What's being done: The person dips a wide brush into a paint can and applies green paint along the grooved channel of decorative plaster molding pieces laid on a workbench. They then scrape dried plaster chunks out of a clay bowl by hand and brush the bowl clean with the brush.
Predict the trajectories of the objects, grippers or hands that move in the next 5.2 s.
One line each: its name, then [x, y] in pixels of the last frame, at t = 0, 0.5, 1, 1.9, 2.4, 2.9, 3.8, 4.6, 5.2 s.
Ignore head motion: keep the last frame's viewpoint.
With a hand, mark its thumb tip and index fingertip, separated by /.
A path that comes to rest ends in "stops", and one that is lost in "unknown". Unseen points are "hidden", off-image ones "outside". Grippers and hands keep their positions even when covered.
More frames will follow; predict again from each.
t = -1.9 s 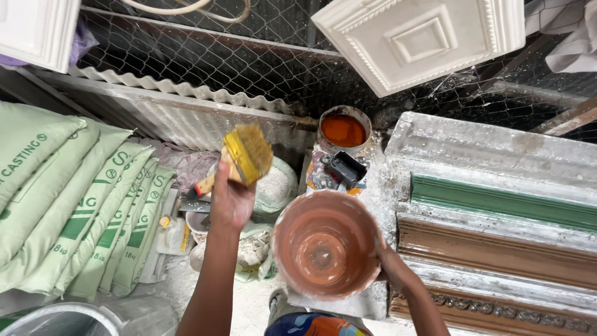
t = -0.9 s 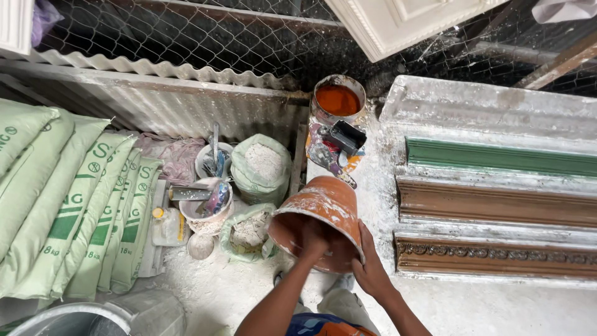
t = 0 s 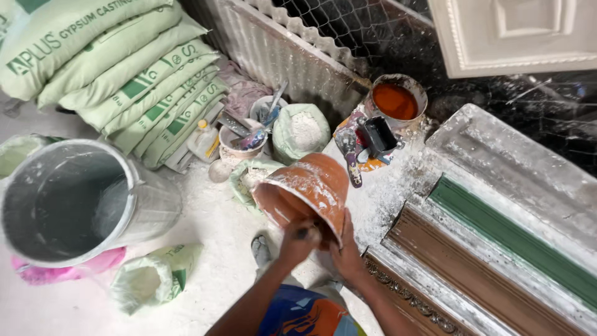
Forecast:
terracotta clay bowl: [303, 199] [317, 201] [319, 211] [320, 211] [319, 207] [320, 207] [315, 203] [316, 208] [317, 210]
wide paintbrush with wooden handle: [304, 231] [304, 221] [307, 219] [298, 224] [316, 217] [293, 220] [310, 211] [302, 238] [307, 224]
left hand: [314, 230]/[306, 213] [318, 228]/[313, 220] [314, 198]/[319, 197] [300, 238]/[305, 232] [331, 220]/[331, 212] [306, 232]/[309, 223] [324, 225]/[326, 214] [309, 242]/[316, 230] [329, 234]/[325, 225]
right hand: [333, 240]/[349, 210] [355, 239]/[369, 204] [334, 264]/[356, 240] [331, 262]/[368, 234] [325, 256]/[343, 237] [322, 254]/[338, 237] [322, 256]/[357, 230] [321, 263]/[338, 240] [327, 266]/[358, 239]

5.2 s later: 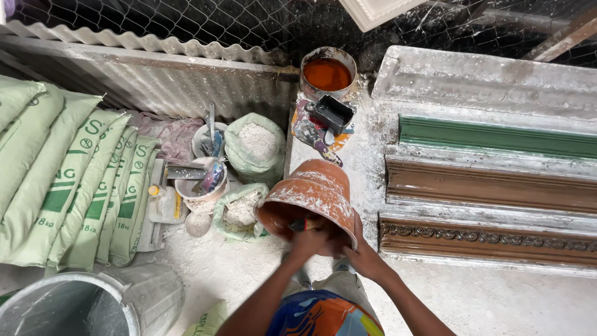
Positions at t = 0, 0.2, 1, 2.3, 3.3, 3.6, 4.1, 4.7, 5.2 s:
terracotta clay bowl: [308, 207] [304, 207] [319, 207] [317, 207] [309, 208] [320, 223] [316, 220] [316, 220] [310, 220]
wide paintbrush with wooden handle: [307, 224] [303, 233] [312, 220] [313, 236] [311, 235] [315, 219] [331, 231] [316, 231] [301, 193]
left hand: [331, 221]/[322, 215] [307, 230]/[301, 221] [311, 222]/[307, 219] [324, 240]/[321, 228] [327, 239]/[319, 225] [325, 228]/[319, 214] [336, 220]/[344, 215] [305, 226]/[323, 220] [340, 197]/[335, 185]
right hand: [346, 248]/[357, 210] [339, 250]/[351, 210] [357, 241]/[366, 198] [351, 250]/[358, 217] [343, 246]/[357, 210] [356, 211]/[364, 192] [322, 186]/[313, 170] [319, 183]/[308, 170] [312, 177]/[303, 169]

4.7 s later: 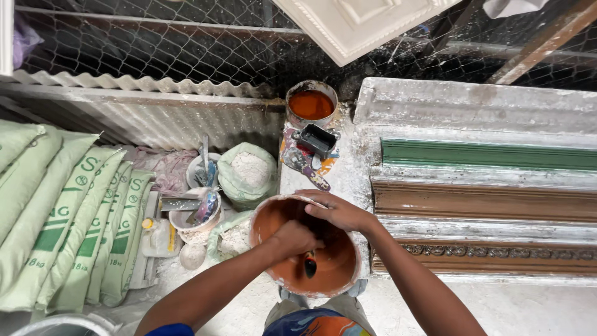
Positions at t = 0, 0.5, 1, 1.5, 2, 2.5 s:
terracotta clay bowl: [306, 245] [300, 245] [296, 248] [296, 249] [294, 245] [292, 243]
wide paintbrush with wooden handle: [309, 256] [291, 219] [316, 252] [314, 253] [312, 253] [303, 259]
left hand: [298, 251]/[316, 245] [329, 221]/[324, 209] [318, 233]/[322, 228] [322, 246]/[325, 230] [316, 264]/[307, 261] [306, 274]/[296, 270]
right hand: [306, 208]/[296, 196] [300, 202]/[291, 196] [289, 209]/[282, 201] [289, 213]/[283, 203] [297, 204]/[293, 193] [303, 201]/[300, 192]

